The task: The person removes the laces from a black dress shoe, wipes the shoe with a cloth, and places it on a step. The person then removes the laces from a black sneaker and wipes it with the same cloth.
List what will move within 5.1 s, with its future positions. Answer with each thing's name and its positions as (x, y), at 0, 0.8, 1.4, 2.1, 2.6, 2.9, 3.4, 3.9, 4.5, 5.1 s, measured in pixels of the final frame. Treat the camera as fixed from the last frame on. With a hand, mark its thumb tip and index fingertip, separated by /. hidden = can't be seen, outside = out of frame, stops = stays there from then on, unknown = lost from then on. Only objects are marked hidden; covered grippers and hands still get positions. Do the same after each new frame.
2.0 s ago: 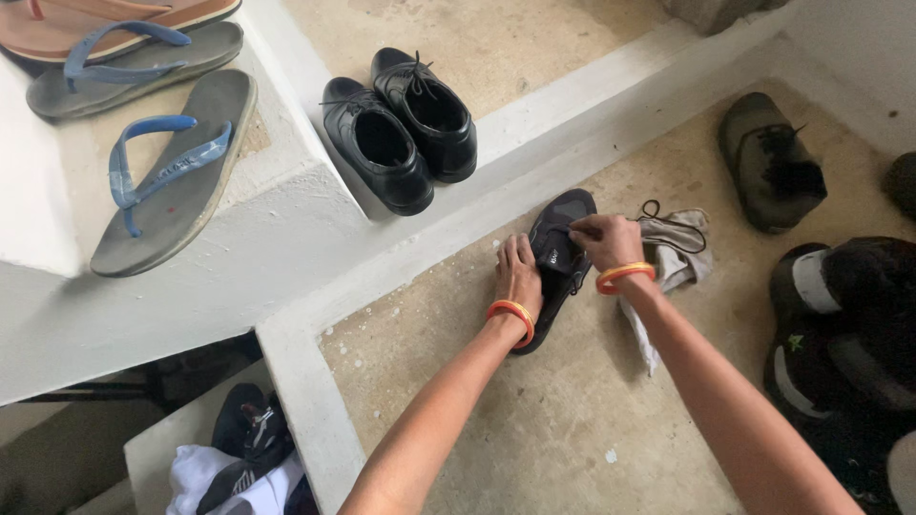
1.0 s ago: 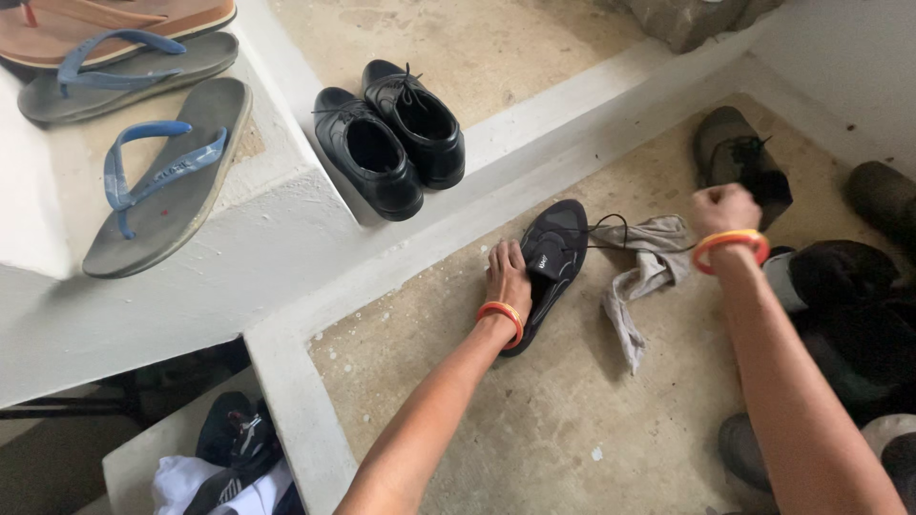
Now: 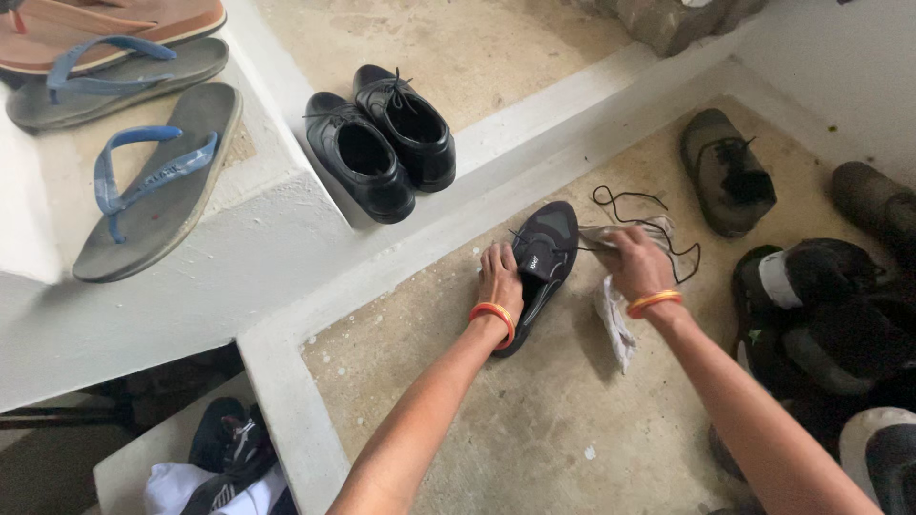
black sneaker with white stripes: (538, 269) (530, 270) (530, 266) (526, 268) (529, 266) (521, 269) (513, 276) (519, 257) (518, 260) (510, 258)
black shoelace: (641, 223) (665, 224) (643, 206) stops
white-grey wiping cloth: (621, 290) (621, 290) (652, 248) (578, 194) (530, 231) (565, 185) (541, 190) (525, 250) (555, 230) (553, 224)
left hand: (507, 281)/(505, 244) (498, 274)/(503, 239) (528, 251)/(514, 267) (518, 280)/(520, 262) (506, 292)/(509, 272) (514, 285)/(517, 268) (512, 285)/(515, 274) (499, 272)/(509, 263) (503, 268)/(510, 270) (502, 263)/(505, 264)
right hand: (604, 257)/(607, 238) (735, 204)/(746, 206) (665, 213)/(670, 213) (541, 194)/(545, 186) (500, 263)/(487, 249) (534, 198)/(536, 188) (519, 213)/(514, 200) (515, 293)/(529, 259) (533, 270)/(548, 239) (530, 258)/(536, 224)

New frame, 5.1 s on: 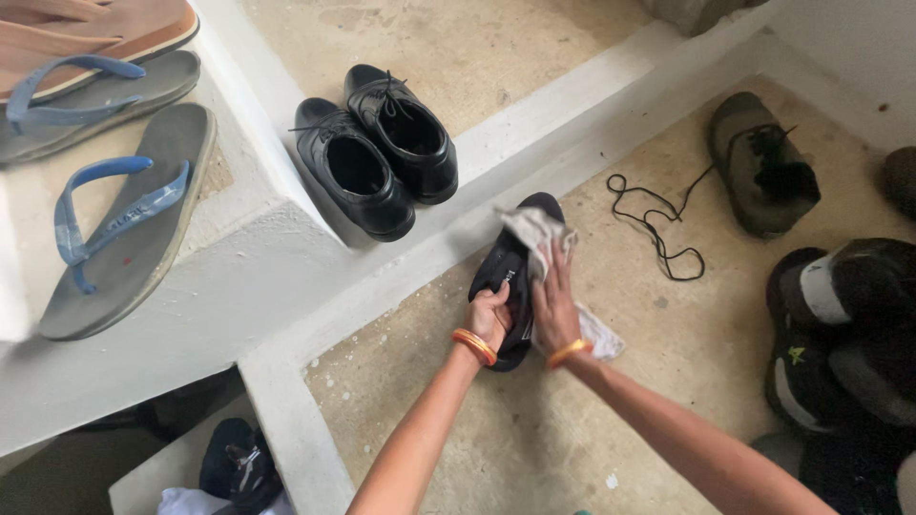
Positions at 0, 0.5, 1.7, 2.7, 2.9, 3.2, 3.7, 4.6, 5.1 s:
black sneaker with white stripes: (515, 278) (534, 283) (592, 208) (581, 265) (572, 256) (585, 274) (580, 264) (579, 268) (588, 268)
white-grey wiping cloth: (552, 272) (644, 286) (644, 213) (621, 288) (611, 273) (587, 201) (630, 317) (664, 295) (625, 252)
left hand: (507, 283)/(510, 284) (523, 364)/(522, 341) (580, 171)/(585, 185) (566, 260)/(566, 241) (560, 256)/(562, 242) (550, 279)/(561, 255) (561, 287)/(563, 254) (552, 258)/(557, 253) (552, 261)/(567, 250)
right hand: (536, 282)/(541, 245) (660, 276)/(661, 264) (602, 253)/(626, 221) (597, 314)/(607, 273) (598, 289)/(607, 255) (565, 197)/(556, 162) (646, 356)/(602, 330) (677, 314)/(661, 283) (597, 221)/(610, 198)

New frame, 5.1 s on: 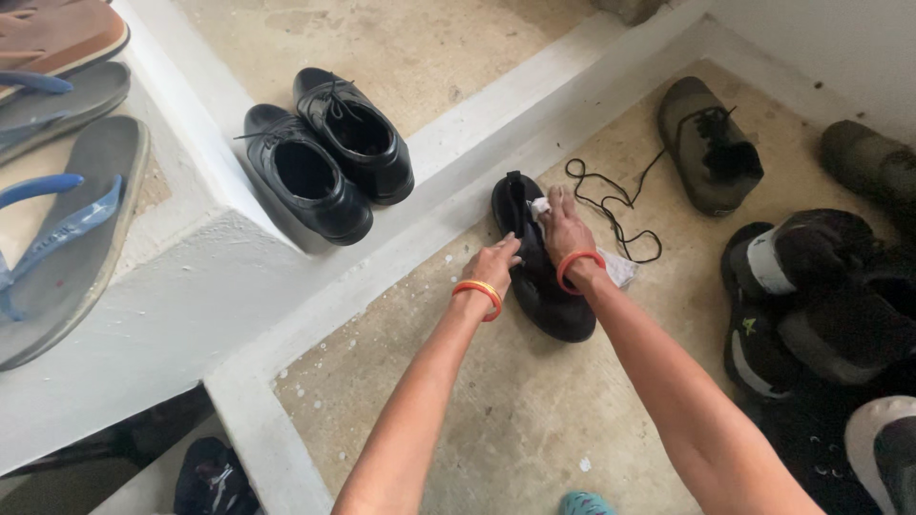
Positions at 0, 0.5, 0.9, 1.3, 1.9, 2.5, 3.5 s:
black sneaker with white stripes: (541, 259) (540, 265) (538, 259) (546, 268) (531, 279) (523, 275) (525, 283)
white-grey wiping cloth: (575, 240) (546, 219) (592, 274) (630, 258) (511, 275) (520, 259) (547, 286)
left hand: (506, 255)/(520, 243) (509, 258)/(511, 250) (511, 262)/(511, 253) (540, 219)/(528, 222) (504, 280)/(511, 274) (505, 287)/(491, 284) (507, 290)/(493, 290)
right hand: (546, 212)/(557, 188) (521, 218)/(504, 181) (587, 282)/(563, 242) (642, 274)/(639, 241) (521, 275)/(499, 259) (538, 283)/(510, 259) (526, 303)/(526, 267)

